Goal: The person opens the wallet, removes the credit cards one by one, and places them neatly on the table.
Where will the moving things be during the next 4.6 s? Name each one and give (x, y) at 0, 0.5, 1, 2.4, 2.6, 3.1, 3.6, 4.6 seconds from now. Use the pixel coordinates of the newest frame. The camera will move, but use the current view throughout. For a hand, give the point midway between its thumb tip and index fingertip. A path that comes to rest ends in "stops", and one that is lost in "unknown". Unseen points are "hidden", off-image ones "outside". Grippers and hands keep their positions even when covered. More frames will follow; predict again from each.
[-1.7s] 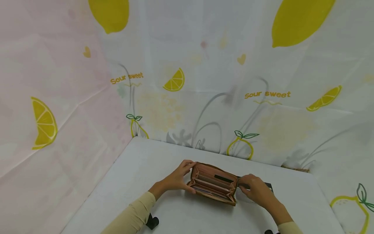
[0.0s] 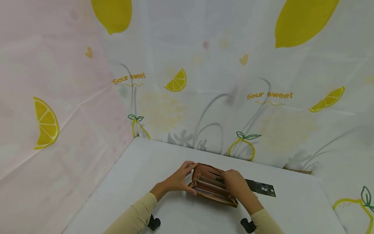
black card with small lettering: (222, 179) (222, 179) (222, 178) (264, 192) (270, 201) (274, 208) (272, 206) hidden
right hand: (222, 182) (221, 181) (221, 178) (260, 190) (266, 198) stops

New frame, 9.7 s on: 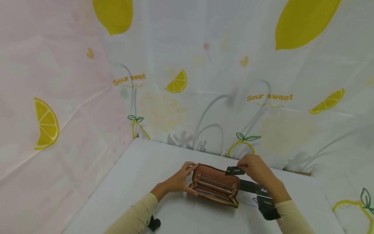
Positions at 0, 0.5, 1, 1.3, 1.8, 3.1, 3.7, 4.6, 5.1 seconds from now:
black VIP card: (235, 171) (250, 170) stops
left hand: (195, 179) (195, 180) (195, 180) (195, 179) (196, 179) (195, 179) (195, 179) (219, 186) (227, 192)
right hand: (236, 168) (250, 168) (253, 172) (252, 172) (246, 174) (219, 180) (225, 192) (230, 193) (230, 193)

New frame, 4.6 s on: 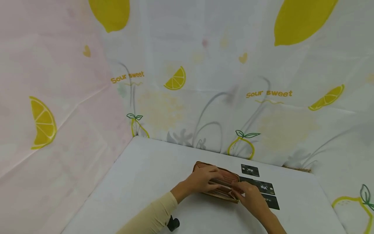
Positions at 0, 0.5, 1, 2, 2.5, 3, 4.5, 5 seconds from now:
left hand: (218, 183) (227, 190) (223, 190) (195, 180) (195, 174) (194, 176) stops
right hand: (229, 190) (229, 190) (229, 191) (228, 190) (228, 191) (215, 186) (211, 185) (211, 185)

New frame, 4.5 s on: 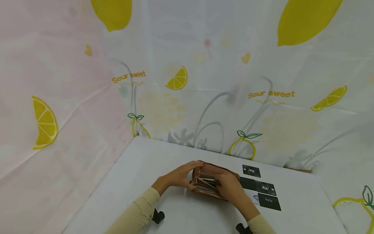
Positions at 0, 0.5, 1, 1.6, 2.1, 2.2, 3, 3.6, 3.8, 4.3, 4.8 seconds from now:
plain black card: hidden (210, 182) (212, 182) (222, 183) (240, 186) (244, 185) (253, 192) (250, 214) (249, 214) (249, 213) (242, 216)
right hand: (213, 186) (213, 185) (215, 181) (225, 181) (241, 180) (245, 178) (253, 187) (248, 207) (246, 206) (246, 207) (244, 199)

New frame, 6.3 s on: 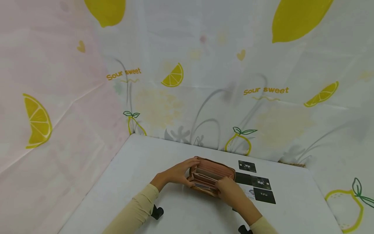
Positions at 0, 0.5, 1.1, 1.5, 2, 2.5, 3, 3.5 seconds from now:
right hand: (217, 193) (218, 192) (218, 191) (216, 192) (215, 188) (217, 185) (217, 179) (223, 181)

